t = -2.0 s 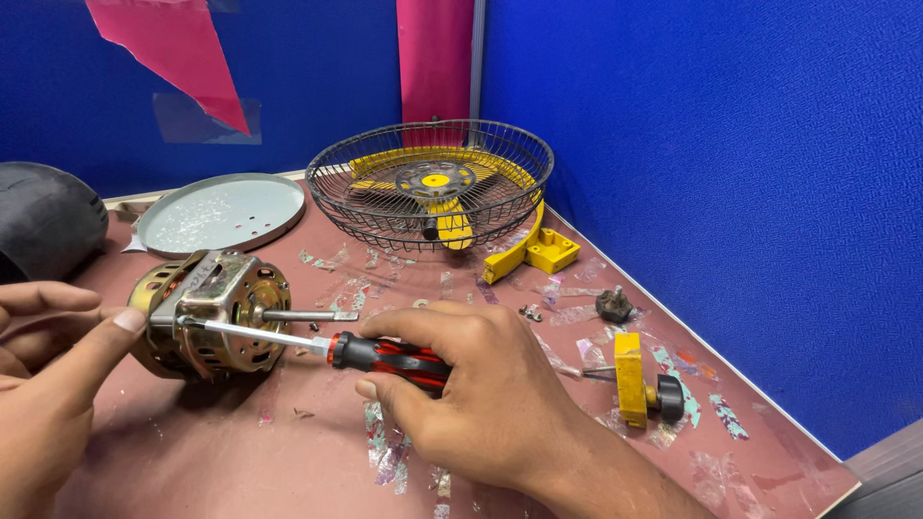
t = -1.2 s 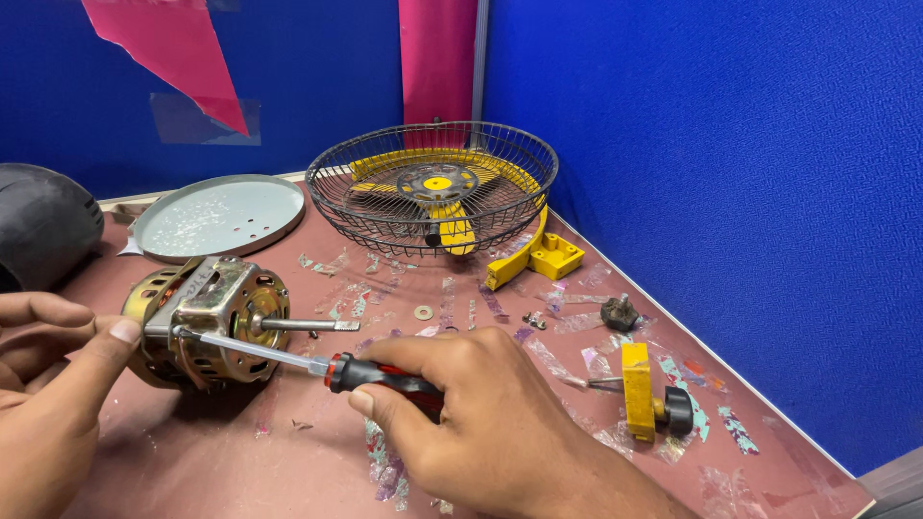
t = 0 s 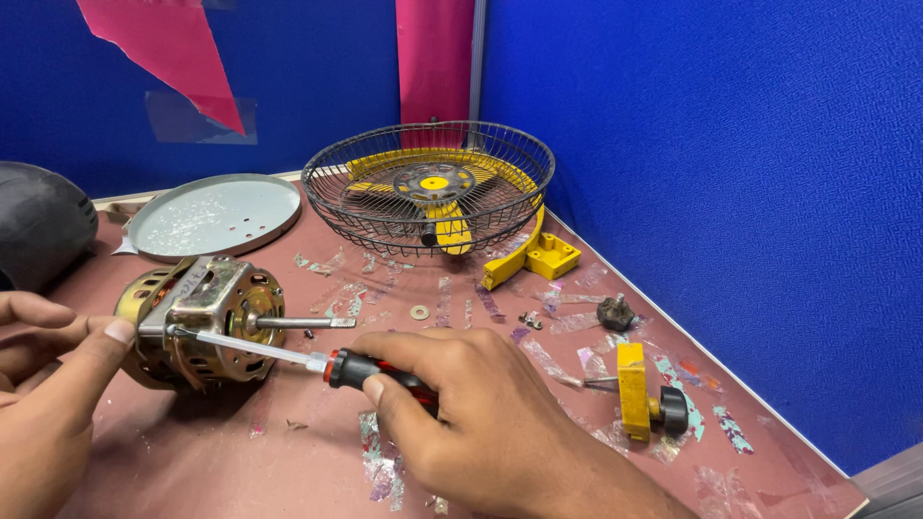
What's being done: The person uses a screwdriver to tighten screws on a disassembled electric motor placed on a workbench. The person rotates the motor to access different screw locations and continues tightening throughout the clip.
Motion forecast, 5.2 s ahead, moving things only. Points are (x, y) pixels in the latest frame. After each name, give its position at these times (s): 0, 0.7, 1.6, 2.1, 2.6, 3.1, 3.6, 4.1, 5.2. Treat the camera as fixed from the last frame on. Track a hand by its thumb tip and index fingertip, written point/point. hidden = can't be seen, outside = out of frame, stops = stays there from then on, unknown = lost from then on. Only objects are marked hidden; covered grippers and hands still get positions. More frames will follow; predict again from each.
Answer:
left hand: (109, 331)/(61, 313) (108, 328)/(62, 313) (115, 323)/(53, 309) (117, 322)/(57, 310) (126, 321)/(80, 316) (130, 322)/(87, 317) (206, 367)/(90, 330) (233, 358)/(95, 309) (153, 340)/(59, 324)
right hand: (378, 393)/(353, 358) (375, 404)/(344, 347) (378, 411)/(345, 343) (368, 406)/(344, 350) (362, 387)/(349, 326) (375, 405)/(354, 341) (361, 394)/(348, 348) (361, 399)/(352, 357) (379, 387)/(357, 353)

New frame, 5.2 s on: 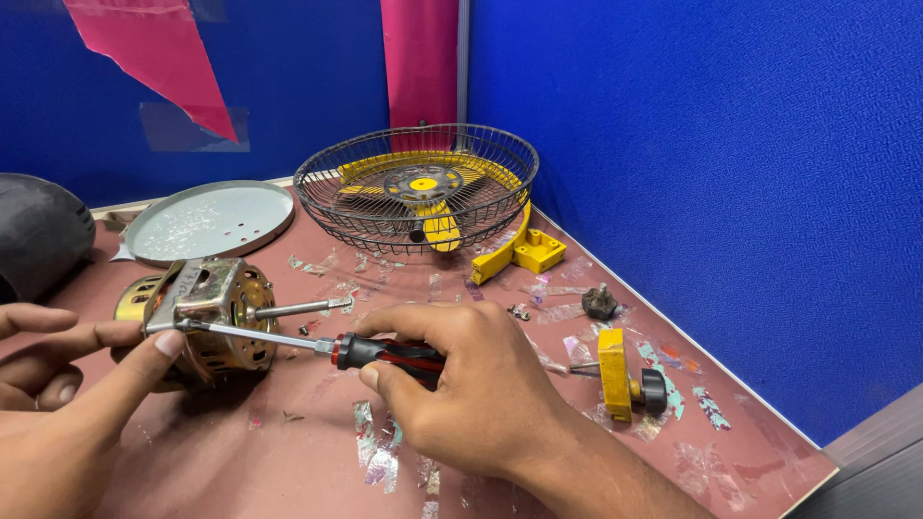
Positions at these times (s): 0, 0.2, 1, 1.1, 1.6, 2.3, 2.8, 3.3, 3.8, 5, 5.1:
left hand: (160, 336)/(69, 321) (178, 343)/(81, 321) (165, 344)/(77, 327) (167, 349)/(77, 328) (160, 352)/(69, 343) (157, 349)/(70, 341) (157, 346)/(71, 338) (156, 351)/(70, 332) (172, 344)/(78, 313) (181, 335)/(100, 305) (182, 335)/(102, 309)
right hand: (383, 372)/(361, 340) (379, 370)/(360, 336) (371, 385)/(335, 329) (375, 396)/(349, 318) (365, 392)/(338, 329) (378, 389)/(336, 326) (378, 385)/(354, 333) (366, 382)/(344, 334) (350, 376)/(334, 334) (384, 376)/(381, 342) (368, 376)/(364, 327)

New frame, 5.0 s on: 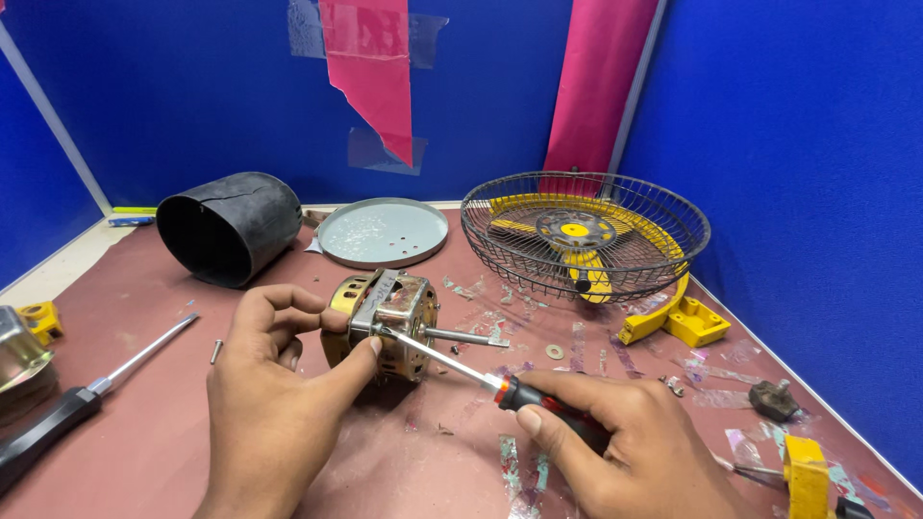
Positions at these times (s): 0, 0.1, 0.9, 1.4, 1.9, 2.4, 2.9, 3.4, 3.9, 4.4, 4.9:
left hand: (373, 342)/(321, 304) (373, 343)/(321, 307) (374, 347)/(321, 313) (378, 346)/(333, 314) (345, 340)/(322, 313) (341, 338)/(316, 312) (350, 333)/(320, 318) (342, 329)/(311, 314) stops
right hand: (532, 423)/(527, 386) (526, 423)/(524, 371) (538, 424)/(529, 361) (559, 429)/(535, 372) (559, 431)/(533, 369) (561, 428)/(539, 367) (545, 423)/(536, 372) (549, 428)/(538, 369) (547, 417)/(537, 373) (547, 414)/(532, 384) (536, 432)/(533, 366)

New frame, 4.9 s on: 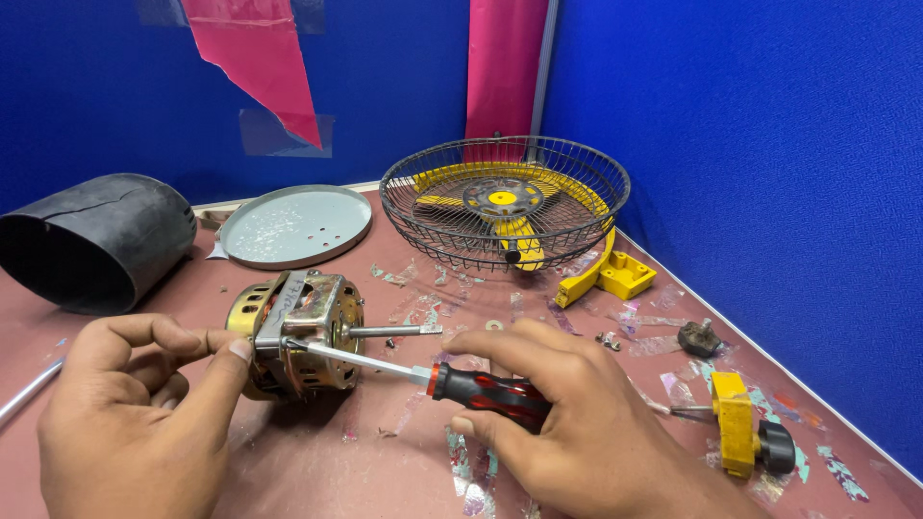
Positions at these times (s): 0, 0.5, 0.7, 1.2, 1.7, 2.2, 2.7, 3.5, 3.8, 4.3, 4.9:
small metal nut: hidden hidden hidden hidden hidden (187, 329) (185, 372) (183, 419) (187, 416) hidden hidden
left hand: (234, 340)/(192, 337) (230, 349)/(181, 344) (230, 345)/(185, 339) (233, 343)/(189, 339) (224, 340)/(176, 343) (166, 336)/(118, 349) (152, 420)/(146, 387) (175, 419)/(163, 384) (183, 404)/(164, 377) (264, 352)/(182, 294) (259, 356)/(191, 304)
right hand: (460, 422)/(452, 352) (467, 421)/(452, 371) (459, 422)/(451, 380) (475, 422)/(442, 351) (459, 415)/(455, 365) (455, 414)/(447, 357) (455, 418)/(447, 363) stops

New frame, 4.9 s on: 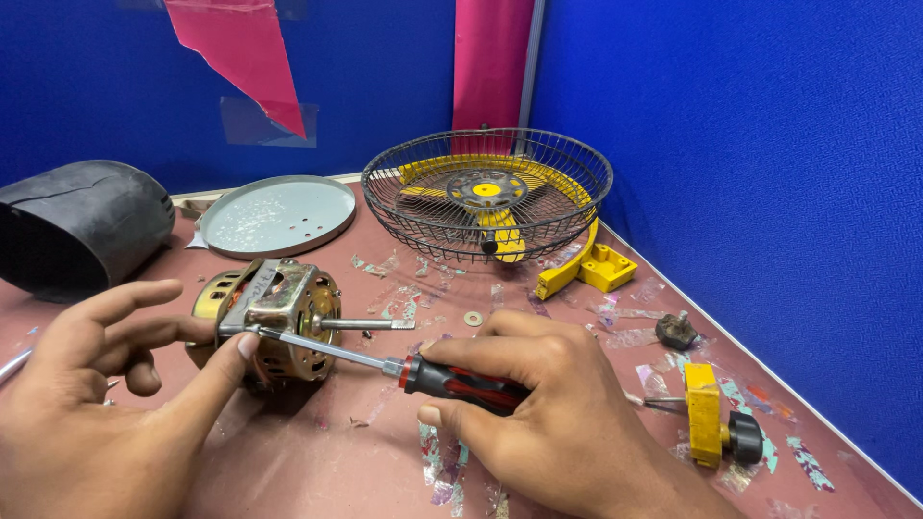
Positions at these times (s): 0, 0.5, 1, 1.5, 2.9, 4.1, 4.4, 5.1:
red and black screwdriver: (402, 372) (398, 372) (398, 371) (397, 369) (408, 355) (404, 353) (408, 356) (413, 354)
long steel screw: (238, 329) (247, 326) (254, 324) (254, 323) hidden (82, 369) (105, 391) (104, 415)
left hand: (242, 342)/(173, 289) (226, 345)/(227, 308) (241, 338)/(232, 307) (237, 350)/(237, 317) (283, 350)/(262, 323) (59, 387)/(63, 349) (73, 400)/(82, 370) (96, 428)/(81, 402)
right hand: (433, 413)/(430, 357) (429, 416)/(425, 358) (430, 415)/(427, 359) (428, 414)/(423, 362) (437, 400)/(436, 338) stops

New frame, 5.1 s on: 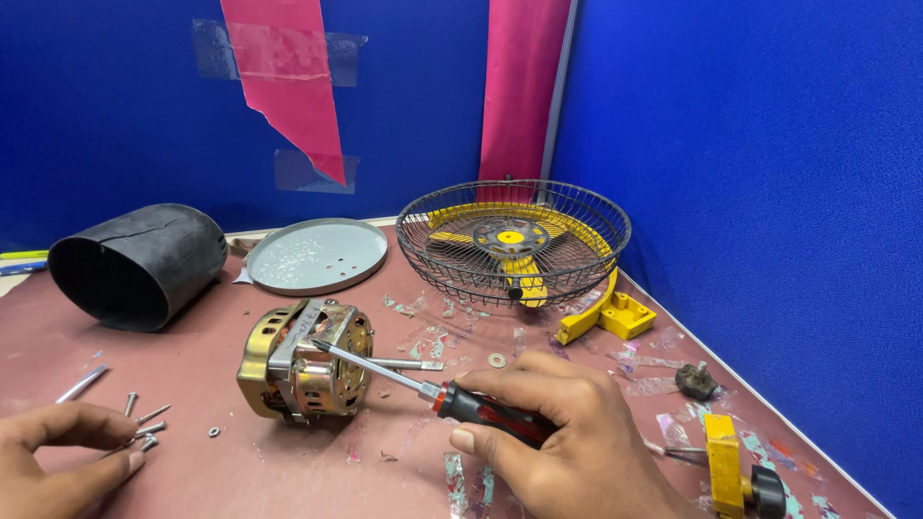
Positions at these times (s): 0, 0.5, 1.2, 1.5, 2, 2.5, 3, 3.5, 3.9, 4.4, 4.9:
red and black screwdriver: (440, 396) (455, 380) (450, 355) (448, 360) (458, 345) (470, 351) (470, 349) (468, 348) (460, 351) (420, 382) (413, 403)
brass-coloured electric motor: (306, 360) (315, 356) (303, 357) (304, 352) (305, 355) (311, 369) (288, 388) (292, 386) (288, 360) stops
left hand: (130, 458)/(119, 431) (337, 357)/(271, 297) (354, 375)/(282, 312) (350, 398)/(273, 290) (330, 262)/(325, 291) (347, 351)/(300, 328) (322, 440)/(259, 368) (327, 410)/(258, 368) (341, 387)/(237, 373) (303, 374)/(222, 325) (280, 380)/(231, 350)
right hand: (463, 438)/(463, 385) (476, 426)/(476, 371) (472, 404)/(476, 354) (463, 401)/(470, 352) (472, 375)/(473, 352) (484, 378)/(481, 351) (487, 379)/(482, 355) (483, 374)/(477, 359) (479, 381)/(473, 359) (433, 434)/(438, 360) (440, 457)/(431, 391)

